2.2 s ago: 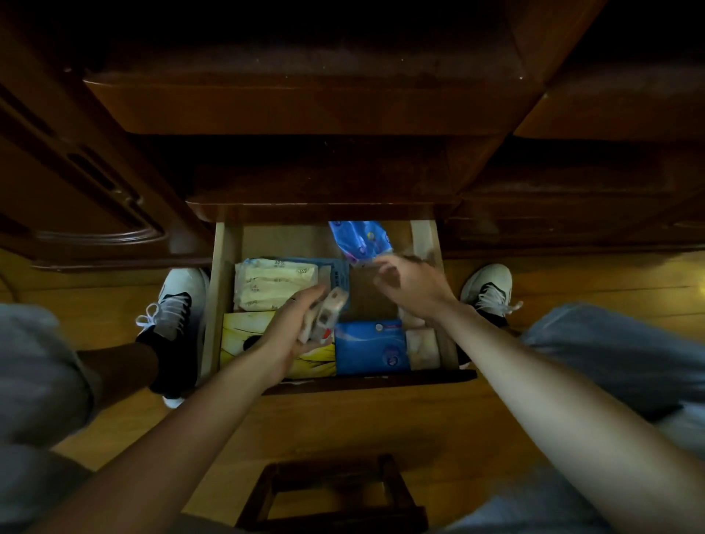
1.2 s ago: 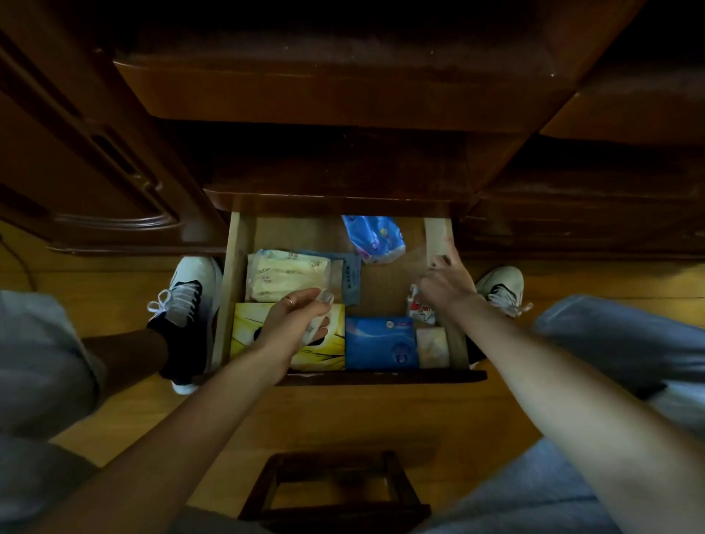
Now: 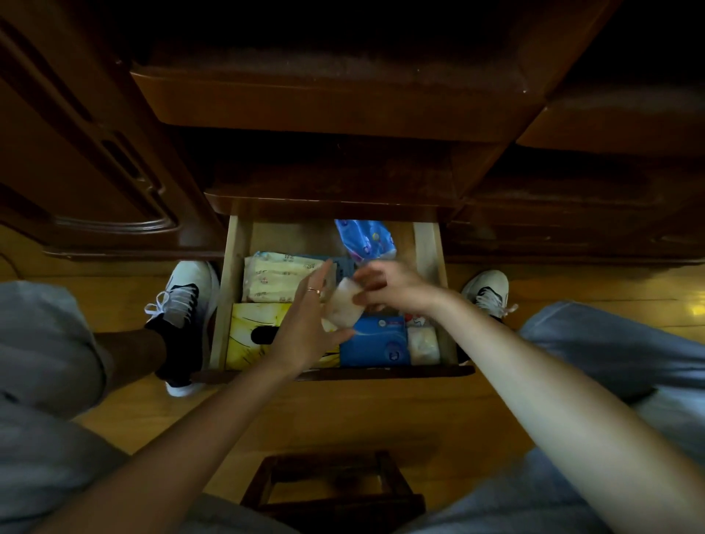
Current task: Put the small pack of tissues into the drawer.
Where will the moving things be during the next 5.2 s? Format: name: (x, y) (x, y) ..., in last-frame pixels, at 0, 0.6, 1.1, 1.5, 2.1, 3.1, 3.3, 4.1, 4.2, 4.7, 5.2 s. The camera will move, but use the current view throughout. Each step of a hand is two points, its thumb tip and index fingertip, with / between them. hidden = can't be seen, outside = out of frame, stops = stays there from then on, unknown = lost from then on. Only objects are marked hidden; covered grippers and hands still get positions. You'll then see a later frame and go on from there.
small cream tissue pack: (345, 303) (415, 306) stops
crumpled blue tissue package: (366, 239) (366, 239) (366, 239) (366, 239) (365, 239) (363, 279) (371, 282) (355, 274) stops
soft yellow tissue package: (281, 277) (281, 277) (281, 277) (281, 277) (290, 279) (291, 264) (300, 266) (380, 279) (379, 279) (379, 277) (385, 274)
left hand: (357, 328)/(329, 262) (311, 345)/(302, 318) (307, 336)/(301, 321) (307, 335)/(301, 319) (285, 272)/(281, 256) (279, 266)/(263, 259) (294, 271)/(276, 260) (302, 297)/(296, 279) (302, 303)/(298, 282) (303, 303)/(303, 279) (305, 307)/(299, 291)
right hand: (358, 299)/(353, 280) (422, 293)/(420, 293) (417, 296)/(416, 300) (411, 299)/(407, 293) (377, 265)/(375, 246) (370, 297)/(367, 281) (375, 309)/(375, 304) (387, 274)/(385, 241) (388, 274)/(375, 235) (344, 310)/(358, 253) (343, 303)/(357, 247)

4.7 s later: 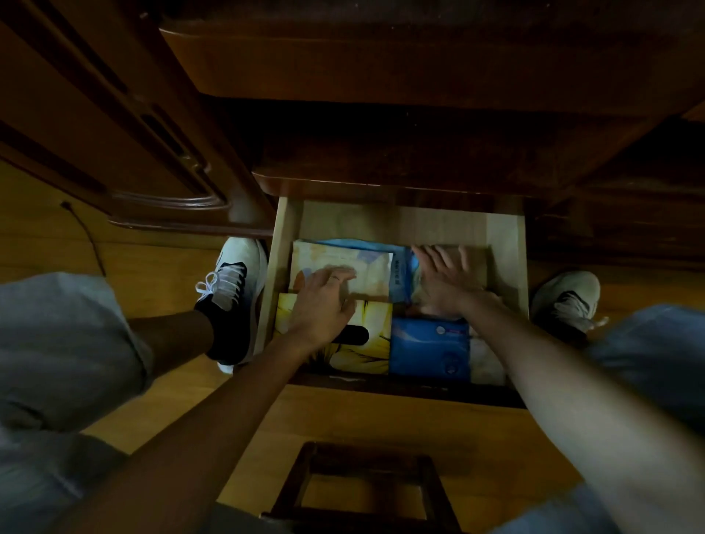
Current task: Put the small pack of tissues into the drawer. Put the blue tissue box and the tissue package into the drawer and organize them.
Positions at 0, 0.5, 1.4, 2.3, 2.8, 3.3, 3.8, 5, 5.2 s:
crumpled blue tissue package: (414, 275) (414, 275) (414, 275) (414, 275) (414, 275) (414, 275) (414, 275) (578, 316) (566, 309)
soft yellow tissue package: (441, 275) (448, 274) (450, 280) (450, 280) (450, 280) (450, 280) (436, 283) (618, 299) (607, 292)
blue tissue box: hidden hidden hidden hidden (293, 269) (248, 270) (285, 265) (441, 263) (453, 274)
white and teal wet wipes pack: hidden hidden hidden outside (394, 279) (337, 274) stops

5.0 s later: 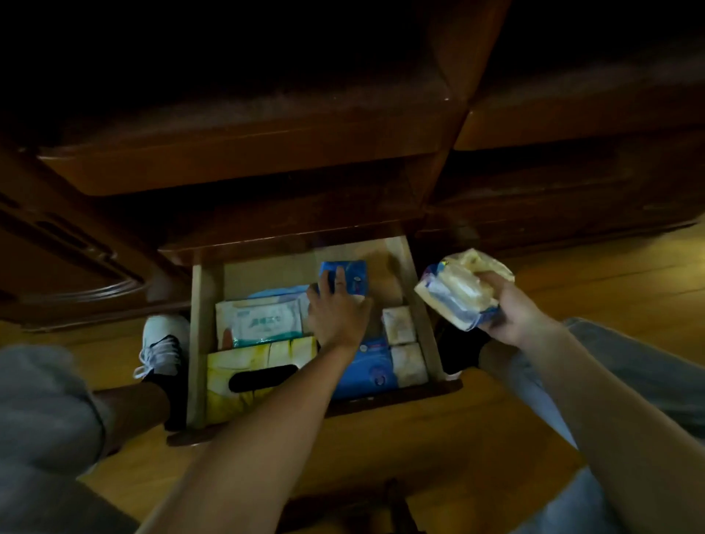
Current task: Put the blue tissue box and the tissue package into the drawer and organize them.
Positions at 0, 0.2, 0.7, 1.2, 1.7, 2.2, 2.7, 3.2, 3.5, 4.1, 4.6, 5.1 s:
crumpled blue tissue package: (449, 302) (437, 300) (425, 305) (331, 269) (285, 272) (316, 287) (343, 300) (399, 253) (397, 253) (396, 253) (381, 259) (384, 261)
soft yellow tissue package: (468, 281) (458, 278) (451, 273) (363, 285) (318, 308) (311, 331) (311, 326) (374, 272) (374, 270) (372, 267) (364, 270) (364, 267)
blue tissue box: (345, 288) (360, 295) (361, 309) (351, 308) stops
left hand: (371, 295)/(339, 270) (378, 302)/(361, 281) (375, 301)/(359, 272) (349, 271)/(351, 284) (301, 254)/(304, 277) (282, 259)/(304, 289) (280, 268)/(289, 292) (319, 296)/(315, 290) (352, 326)/(351, 302) (393, 338)/(390, 313) (388, 328)/(379, 307) (388, 333)/(383, 317)
right hand: (473, 274)/(464, 282) (464, 269)/(458, 278) (447, 267)/(452, 275) (361, 276)/(373, 249) (334, 281)/(337, 289) (317, 286)/(336, 286) (309, 327)/(331, 302) (391, 277)/(408, 256) (388, 278)/(407, 245) (389, 275)/(404, 242) (387, 275)/(391, 256) (385, 276)/(388, 254)

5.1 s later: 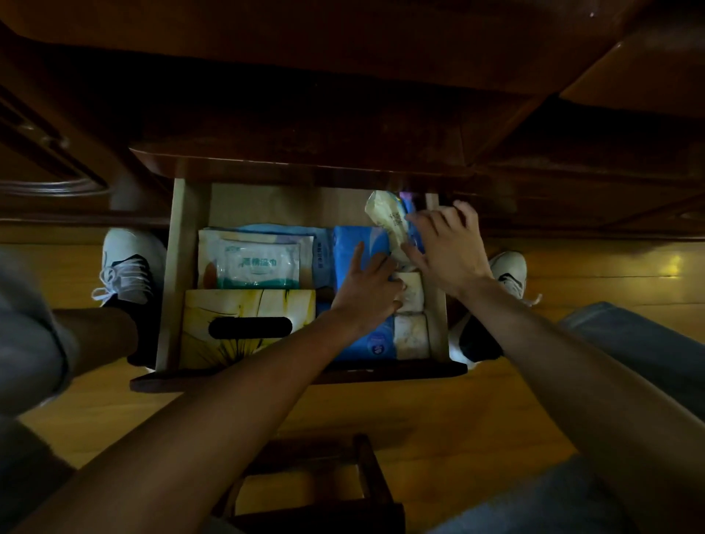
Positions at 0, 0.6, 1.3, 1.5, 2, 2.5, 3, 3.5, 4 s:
crumpled blue tissue package: (411, 220) (412, 222) (417, 230) (418, 233) (417, 234) (417, 229) (411, 223) (417, 236) (417, 236)
soft yellow tissue package: (389, 224) (388, 219) (397, 229) (399, 238) (398, 244) (398, 232) (388, 221) stops
left hand: (396, 301)/(392, 281) (394, 294)/(403, 278) (391, 204)/(385, 202) (414, 192)/(409, 199) (411, 206)/(409, 206) (381, 220)/(370, 210) (382, 234)/(376, 216) (287, 251)/(275, 228) (292, 254)/(273, 239)
right hand: (408, 238)/(415, 212) (399, 252)/(399, 211) (409, 262)/(423, 226) (415, 271)/(419, 235) (422, 273)/(409, 246) (416, 256)/(417, 221) (408, 246)/(415, 219) (347, 275)/(340, 238) (354, 288)/(349, 247)

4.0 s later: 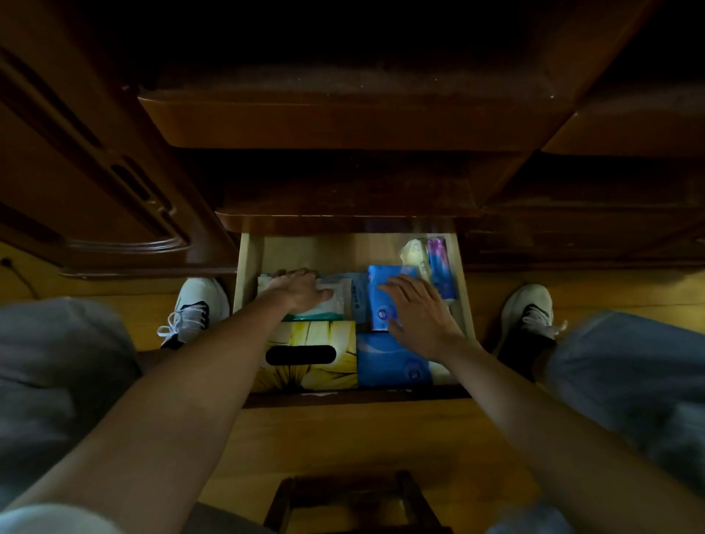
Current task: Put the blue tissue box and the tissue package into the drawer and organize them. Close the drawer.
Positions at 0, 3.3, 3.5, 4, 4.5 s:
wooden drawer: (352, 314) (354, 249) (352, 240) stops
left hand: (333, 291)/(315, 281) (314, 269)/(245, 269) (314, 247)/(251, 243) (290, 252)/(249, 244) (293, 261)/(284, 255)
right hand: (389, 317)/(383, 282) (393, 266)/(453, 266) (388, 246)/(448, 245) (397, 241)/(447, 242) (409, 259)/(453, 234)

